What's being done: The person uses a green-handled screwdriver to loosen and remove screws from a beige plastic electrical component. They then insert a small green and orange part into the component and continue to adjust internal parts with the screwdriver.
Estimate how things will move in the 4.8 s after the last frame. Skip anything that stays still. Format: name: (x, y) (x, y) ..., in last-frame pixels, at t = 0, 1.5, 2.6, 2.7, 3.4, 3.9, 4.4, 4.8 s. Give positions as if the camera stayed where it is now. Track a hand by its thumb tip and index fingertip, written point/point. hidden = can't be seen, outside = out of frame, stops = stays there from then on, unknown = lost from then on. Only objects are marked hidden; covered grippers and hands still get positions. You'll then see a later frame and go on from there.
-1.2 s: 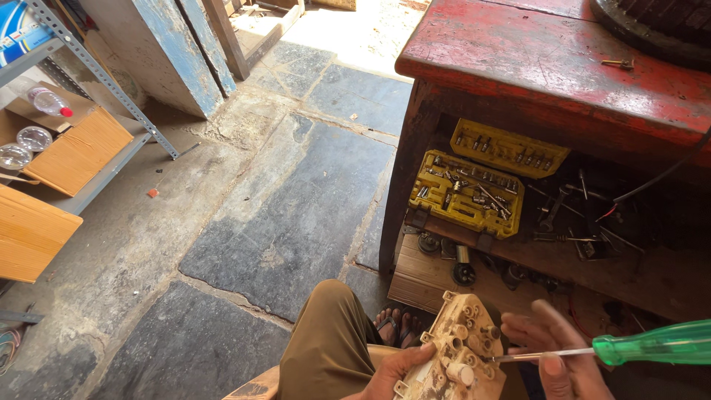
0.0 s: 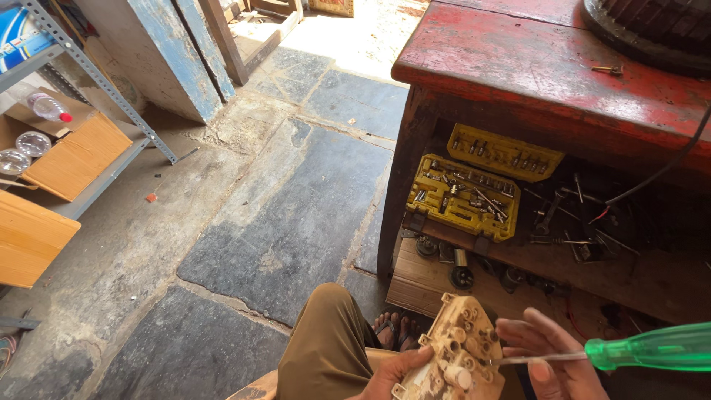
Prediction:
beige plastic electrical housing: (453, 358) (455, 357) (451, 352) (452, 352) (441, 343) (449, 349) (438, 329) (429, 327)
green-handled screwdriver: (611, 354) (613, 382) (608, 386) (609, 385) (607, 375) (601, 381) (587, 304) (531, 310)
left hand: (423, 349)/(455, 349) (426, 343)/(458, 346) (423, 338)/(453, 339) (423, 340)/(454, 342) (418, 326)/(449, 325) (420, 339)/(453, 340) (440, 369)/(436, 293) (436, 362)/(441, 289)
right hand: (531, 338)/(527, 321) (514, 362)/(530, 351) (528, 360)/(528, 349) (526, 362)/(526, 350) (515, 352)/(516, 326) (509, 355)/(511, 345) (537, 337)/(526, 318) (510, 343)/(492, 315)

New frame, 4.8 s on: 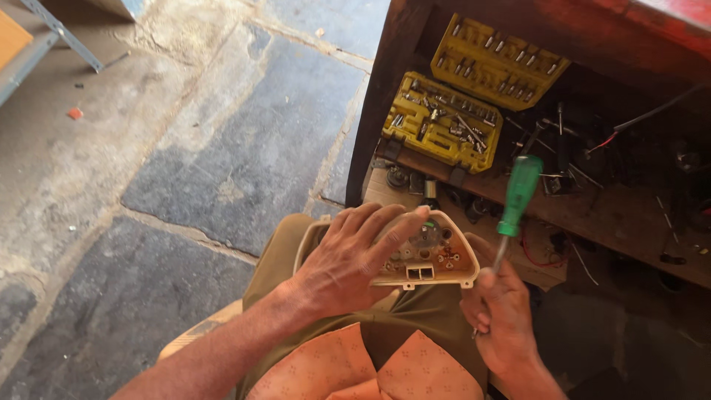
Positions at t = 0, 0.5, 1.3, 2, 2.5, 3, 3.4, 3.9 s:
beige plastic electrical housing: (402, 251) (417, 249) (358, 164) (356, 169) (368, 219) (374, 232) (396, 256) (410, 245)
green-handled screwdriver: (508, 233) (521, 234) (421, 271) (565, 200) (610, 81) outside stops
left hand: (407, 286)/(421, 210) (408, 291)/(414, 209) (353, 209)/(300, 130) (344, 213)/(305, 130) (343, 259)/(348, 175) (343, 271)/(359, 186) (357, 287)/(390, 203) (388, 230)/(392, 221)
right hand: (484, 266)/(466, 239) (490, 263)/(487, 244) (424, 280)/(414, 296) (560, 217)/(561, 204) unknown

